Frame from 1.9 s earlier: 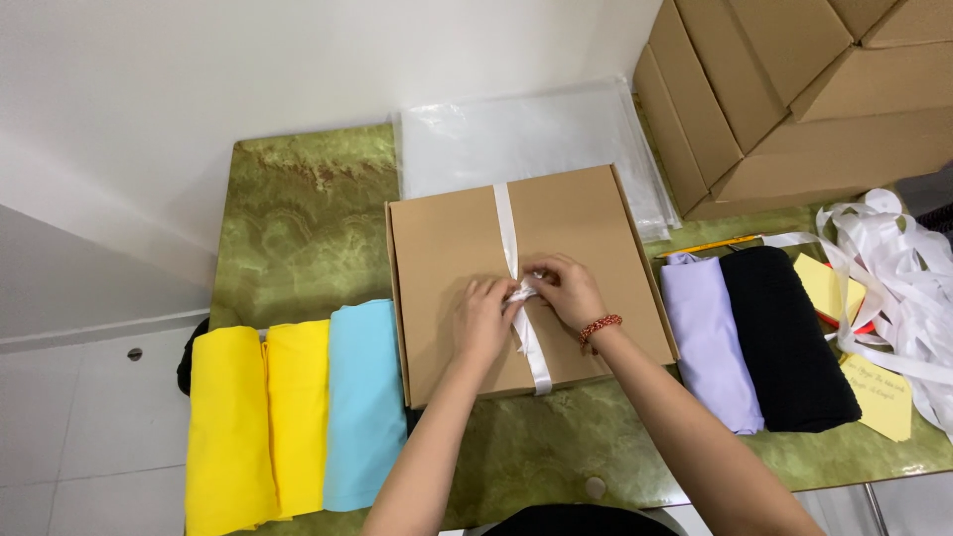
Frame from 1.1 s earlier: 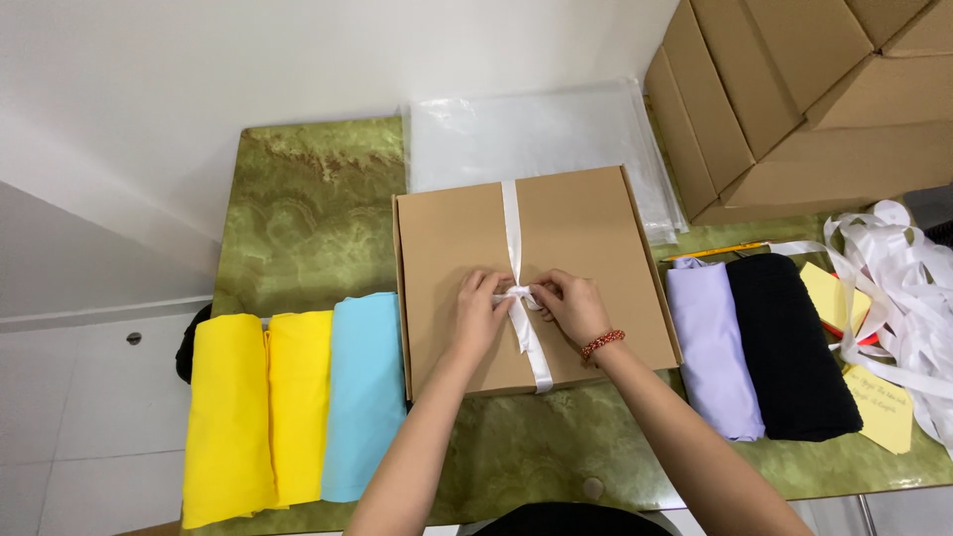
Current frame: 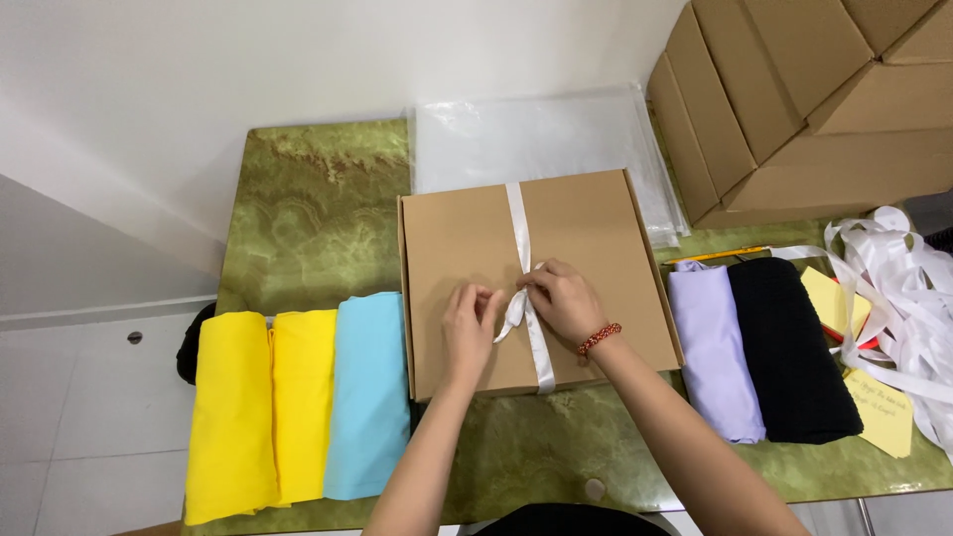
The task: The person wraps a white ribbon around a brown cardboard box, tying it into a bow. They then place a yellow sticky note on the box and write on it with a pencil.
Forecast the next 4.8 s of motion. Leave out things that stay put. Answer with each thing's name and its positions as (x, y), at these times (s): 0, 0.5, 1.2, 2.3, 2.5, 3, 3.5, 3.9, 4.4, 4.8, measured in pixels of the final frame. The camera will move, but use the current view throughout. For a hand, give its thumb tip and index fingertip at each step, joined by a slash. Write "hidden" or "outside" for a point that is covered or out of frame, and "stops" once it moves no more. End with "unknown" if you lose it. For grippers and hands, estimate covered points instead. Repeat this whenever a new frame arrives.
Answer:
left hand: (501, 295)/(490, 299) (506, 318)/(504, 299) (510, 318)/(509, 317) (519, 294)/(518, 285) (519, 292)/(509, 285) (500, 294)/(501, 289) (480, 289)/(488, 291) (473, 287)/(467, 284) (484, 312)/(480, 301) (625, 330)/(619, 315)
right hand: (530, 290)/(521, 284) (527, 302)/(521, 283) (515, 289)/(518, 288) (546, 278)/(551, 268) (536, 276)/(542, 273) (533, 277)/(537, 279) (548, 278)/(549, 282) (552, 280)/(563, 278) (563, 312)/(565, 313) (703, 334)/(695, 332)

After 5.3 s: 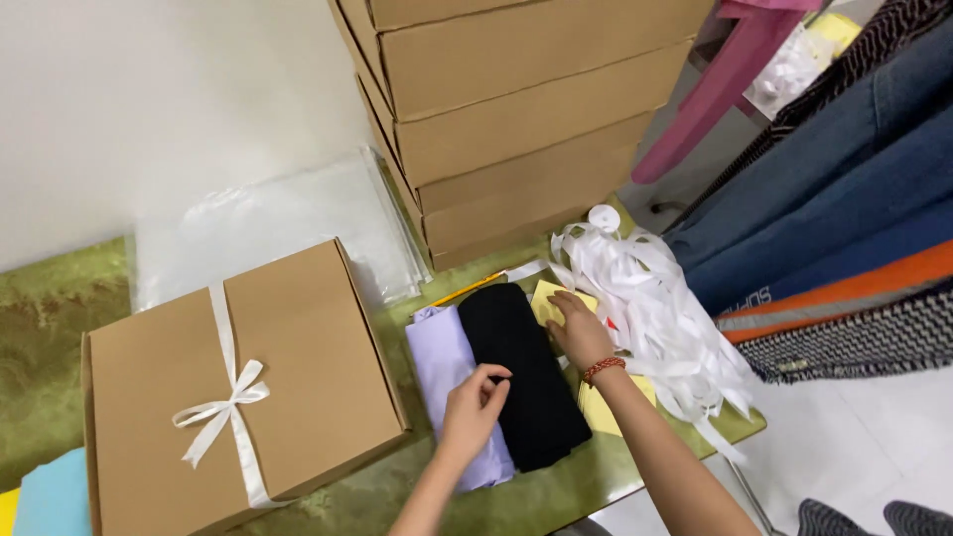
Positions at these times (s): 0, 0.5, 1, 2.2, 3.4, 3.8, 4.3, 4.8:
yellow sticky note pad: (561, 305) (556, 317) (549, 326) (319, 428) (313, 440) (318, 418) (318, 415) (295, 429)
yellow pencil: (465, 290) (465, 290) (465, 290) (406, 256) (335, 374) (337, 354) (351, 335) (358, 370)
left hand: (504, 385)/(509, 379) (523, 361)/(530, 358) (545, 333)/(525, 300) (265, 436)/(278, 419) (275, 451)/(284, 429) (288, 426)/(288, 411) (282, 448)/(259, 416) (262, 469)/(256, 449)
right hand: (548, 321)/(551, 298) (546, 333)/(559, 288) (554, 306)/(547, 295) (423, 282)/(413, 243) (321, 415)/(343, 407) (322, 395)/(350, 391) (335, 378)/(350, 354) (352, 346)/(346, 363)

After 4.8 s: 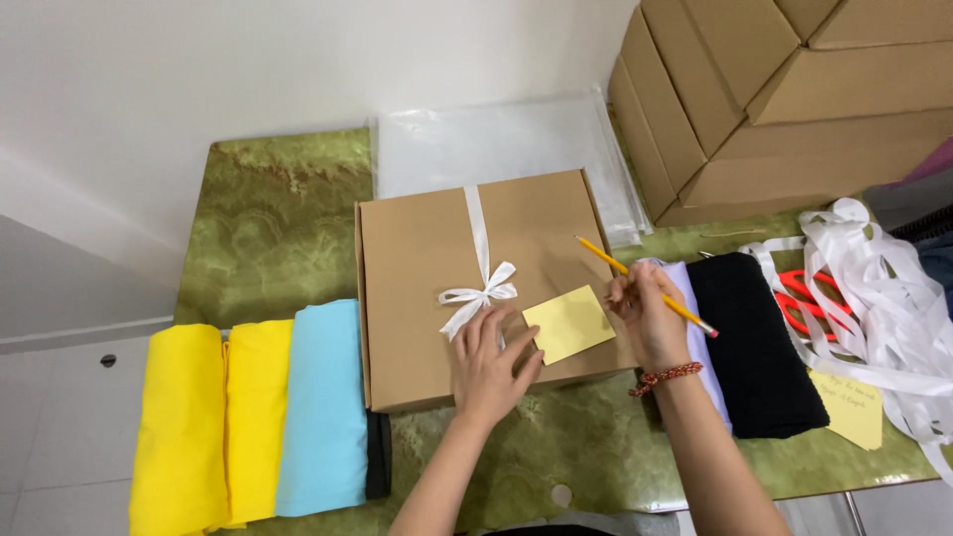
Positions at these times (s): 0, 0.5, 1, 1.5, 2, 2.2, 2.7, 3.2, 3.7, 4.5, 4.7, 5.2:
yellow pencil: (648, 287) (607, 302) (602, 287) (602, 291) (607, 290) (607, 308) (607, 299) (606, 298) (606, 302) (606, 301) (612, 300) (627, 294)
right hand: (644, 264)/(630, 279) (558, 284)/(553, 279) (536, 302)/(547, 314) (538, 301)/(547, 312) (546, 299)/(554, 312) (531, 293)/(542, 290) (543, 307)/(551, 315) (546, 305)/(552, 314) (547, 305)/(554, 315) (551, 302)/(557, 314) (553, 300)/(558, 314) (551, 281)/(561, 293)

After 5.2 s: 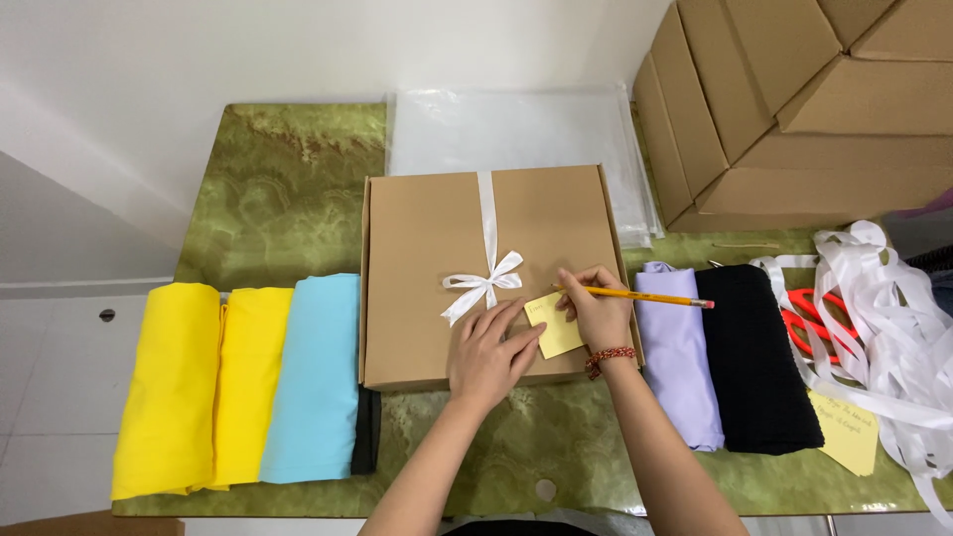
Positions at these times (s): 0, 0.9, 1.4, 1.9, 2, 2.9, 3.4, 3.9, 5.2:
right hand: (558, 274)/(568, 287) (570, 285)/(577, 302) (571, 289)/(576, 304) (573, 290)/(575, 303) (572, 290)/(574, 304) (575, 290)/(577, 305) (577, 290)/(579, 306) (581, 293)/(581, 306) (588, 287)/(588, 302)

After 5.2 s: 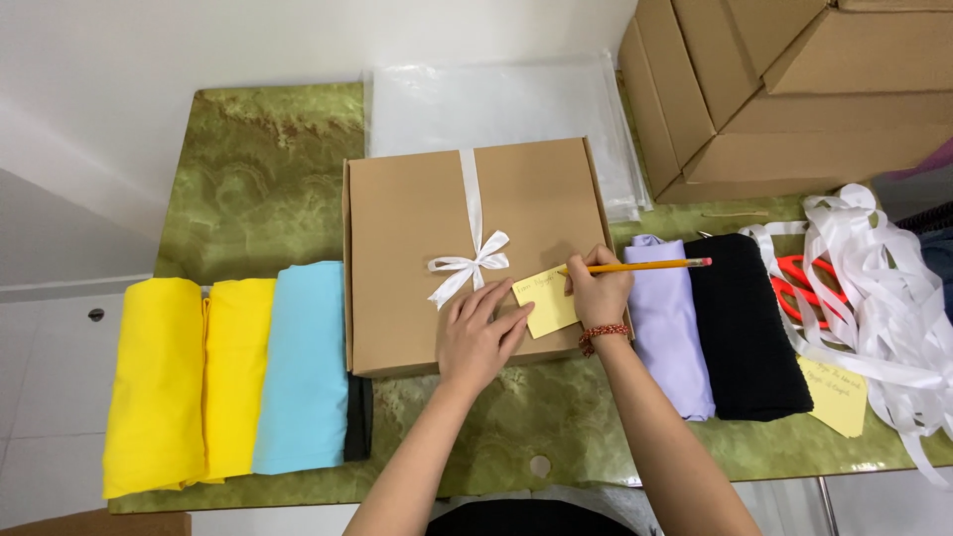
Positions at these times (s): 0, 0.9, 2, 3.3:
yellow pencil: (636, 266) (637, 264) (651, 265) (654, 271)
right hand: (577, 260)/(578, 276) (582, 260)/(582, 274) (590, 260)/(590, 273) (593, 259)/(605, 280)

